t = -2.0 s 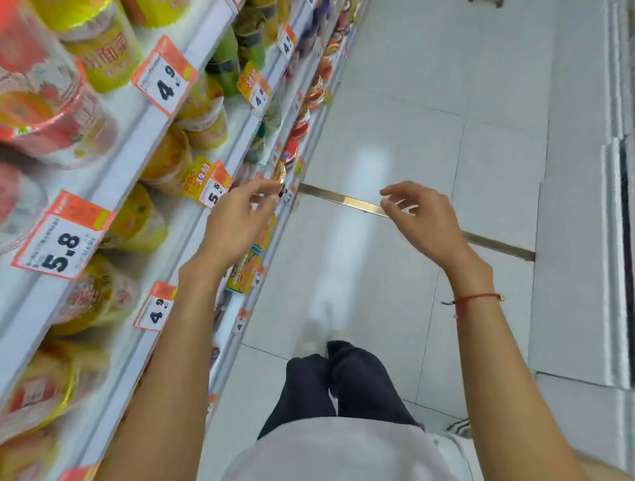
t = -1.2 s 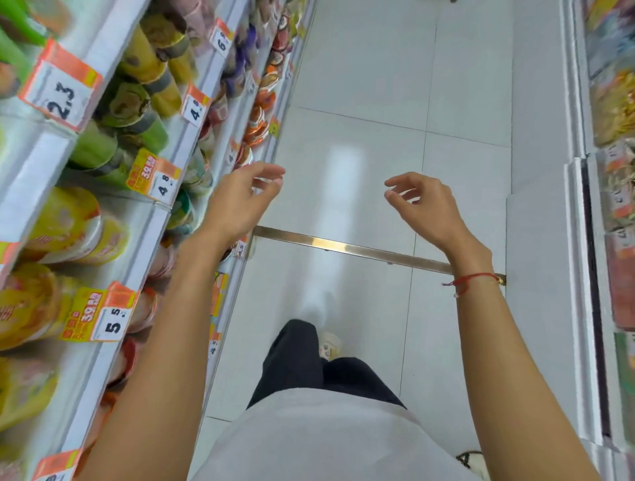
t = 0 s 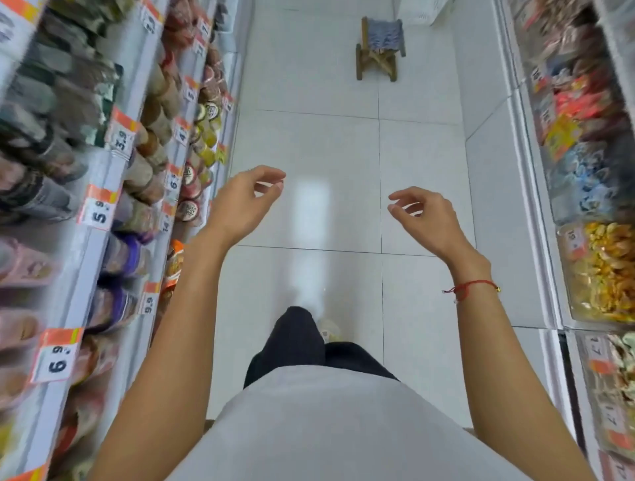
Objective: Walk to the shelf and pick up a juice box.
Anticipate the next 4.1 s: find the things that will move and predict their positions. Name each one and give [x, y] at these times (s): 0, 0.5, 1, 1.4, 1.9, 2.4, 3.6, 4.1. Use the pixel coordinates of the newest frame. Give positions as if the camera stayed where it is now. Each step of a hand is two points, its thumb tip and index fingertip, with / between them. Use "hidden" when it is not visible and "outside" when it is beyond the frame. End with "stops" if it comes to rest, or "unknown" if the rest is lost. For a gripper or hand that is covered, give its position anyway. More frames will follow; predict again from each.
left hand: [280, 185]/[285, 178] [309, 3]/[313, 5] outside outside outside outside outside outside
right hand: [391, 206]/[388, 202] [401, 22]/[399, 25] outside outside outside outside outside outside

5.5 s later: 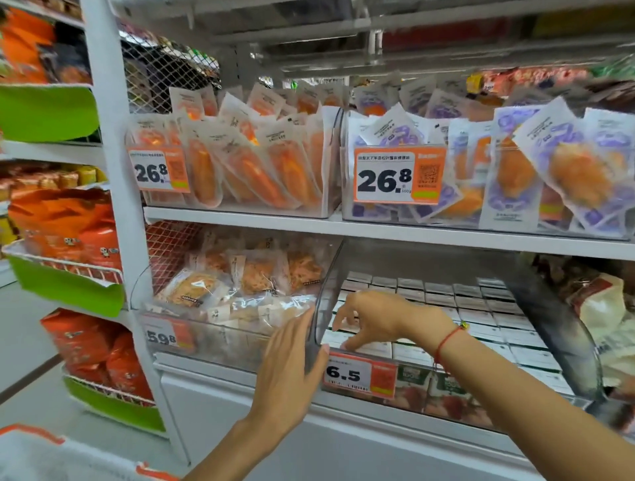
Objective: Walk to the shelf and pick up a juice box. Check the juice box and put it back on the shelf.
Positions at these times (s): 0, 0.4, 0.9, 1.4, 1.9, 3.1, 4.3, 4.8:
green and white apple juice box: [337, 340] [337, 339] [336, 322] [395, 375] [368, 406] [345, 377] [349, 383] [353, 387]
left hand: [325, 341]/[311, 301] [313, 341]/[311, 309] [310, 328]/[314, 312] [345, 371]/[347, 343] [364, 400]/[369, 380] [339, 368]/[343, 353] [343, 370]/[344, 343] [351, 376]/[349, 360]
right hand: [338, 347]/[333, 324] [339, 349]/[352, 328] [338, 311]/[344, 302] [401, 333]/[399, 326] [379, 361]/[373, 347] [357, 401]/[362, 348] [358, 394]/[344, 374] [348, 404]/[366, 357]

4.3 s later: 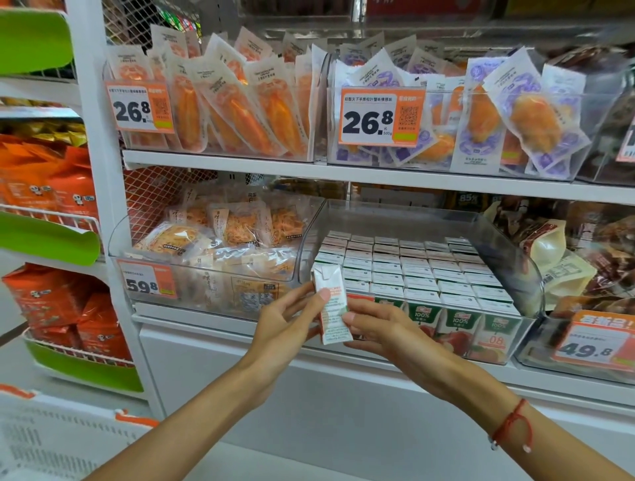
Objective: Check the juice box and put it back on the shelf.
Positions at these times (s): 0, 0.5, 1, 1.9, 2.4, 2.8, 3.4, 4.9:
green and white apple juice box: [331, 303] [336, 307] [341, 286] [330, 290] [338, 307] [332, 286] [305, 283] [322, 274]
left hand: [326, 292]/[326, 276] [332, 300]/[331, 288] [344, 309]/[334, 271] [315, 281]/[307, 258] [325, 287]/[318, 287] [321, 286]/[299, 262] [300, 275]/[292, 264] [329, 270]/[337, 259]
right hand: [339, 315]/[326, 301] [330, 322]/[347, 287] [355, 290]/[353, 258] [349, 304]/[337, 268] [357, 285]/[340, 301] [345, 300]/[343, 288] [356, 311]/[359, 270] [380, 313]/[377, 277]

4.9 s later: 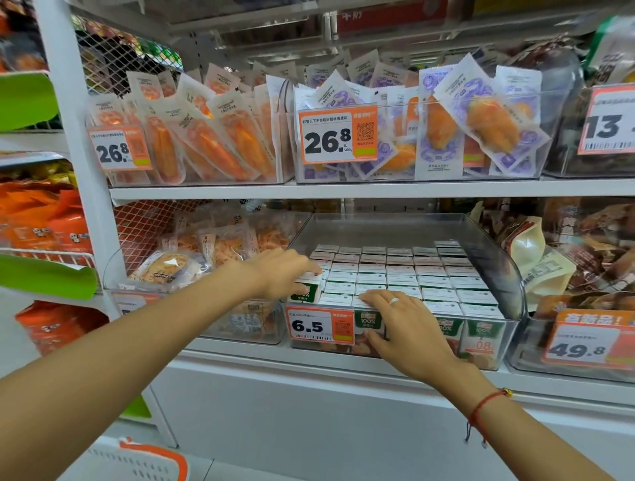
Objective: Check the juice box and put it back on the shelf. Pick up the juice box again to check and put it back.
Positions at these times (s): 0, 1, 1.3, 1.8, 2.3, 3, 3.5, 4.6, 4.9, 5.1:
green and white apple juice box: [313, 277] [313, 277] [313, 277] [313, 277] [312, 285] [341, 287] [361, 360] [337, 366] [332, 353] [330, 357]
left hand: [310, 286]/[319, 274] [303, 296]/[311, 288] [303, 288]/[313, 289] [269, 320]/[272, 291] [268, 317]/[272, 290] [263, 305]/[268, 282] [347, 345]/[360, 359] [324, 352]/[331, 344] [320, 341]/[328, 336] [315, 343]/[322, 334]
right hand: [362, 326]/[357, 290] [363, 328]/[358, 292] [361, 329]/[357, 290] [312, 279]/[311, 269] [306, 292]/[309, 278] [342, 253]/[334, 245] [355, 320]/[355, 315] [343, 368]/[337, 354] [339, 376]/[339, 357] [335, 377]/[341, 355]

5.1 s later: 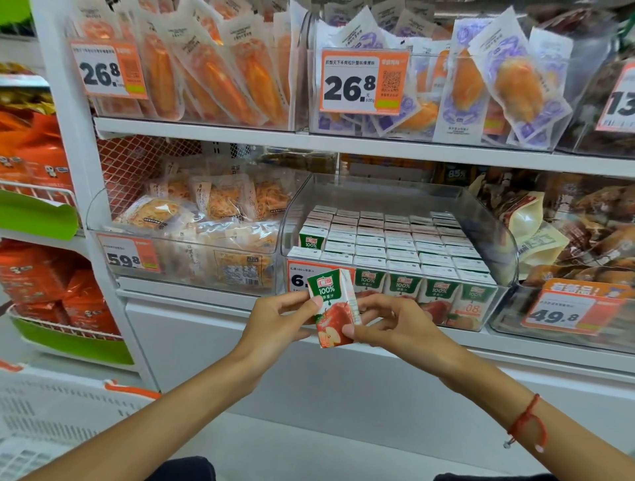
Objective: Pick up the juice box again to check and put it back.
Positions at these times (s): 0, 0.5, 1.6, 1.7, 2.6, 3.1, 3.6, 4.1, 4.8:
green and white apple juice box: [334, 308] [334, 325] [335, 309] [339, 314] [334, 310] [338, 316] [344, 293] [330, 278] [335, 299]
left hand: [321, 295]/[327, 287] [342, 312]/[343, 297] [324, 298]/[329, 283] [328, 301]/[334, 283] [335, 299]/[336, 299] [345, 312]/[339, 284] [342, 316]/[345, 262] [319, 267]/[310, 242] [318, 279]/[319, 299]
right hand: [339, 327]/[344, 308] [355, 300]/[346, 329] [347, 295]/[346, 289] [349, 293]/[341, 288] [337, 318]/[342, 299] [361, 302]/[350, 306] [366, 295]/[361, 301] [348, 317]/[340, 268] [356, 280]/[340, 289]

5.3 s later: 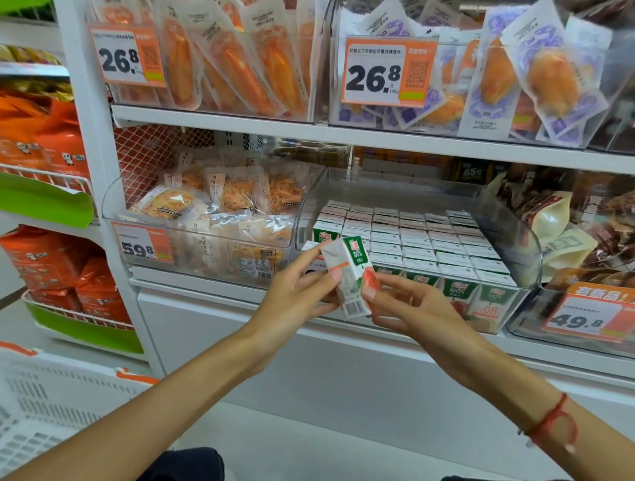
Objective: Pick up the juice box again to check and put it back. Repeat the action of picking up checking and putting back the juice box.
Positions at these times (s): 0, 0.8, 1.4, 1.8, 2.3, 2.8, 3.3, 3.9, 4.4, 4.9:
green and white apple juice box: [349, 277] [370, 231] [319, 215] [324, 239] stops
green and white apple juice box: [326, 231] [326, 231] [326, 231] [326, 231] [326, 231] [328, 229] [330, 211] [360, 285] [345, 295] [339, 288]
left hand: [341, 272]/[340, 241] [326, 224]/[324, 203] [293, 249]/[289, 231] [295, 250]/[290, 232] [294, 247]/[289, 232] [294, 247]/[290, 231] [295, 248]/[292, 232] [370, 278]/[371, 251] [341, 287]/[342, 275] [328, 279]/[335, 276]
right hand: [362, 294]/[358, 275] [370, 242]/[380, 196] [322, 222]/[323, 189] [334, 236]/[330, 237] [334, 227]/[329, 222] [323, 232]/[325, 223] [330, 202]/[331, 190] [364, 247]/[355, 247] [367, 274]/[351, 278] [346, 314]/[339, 288]

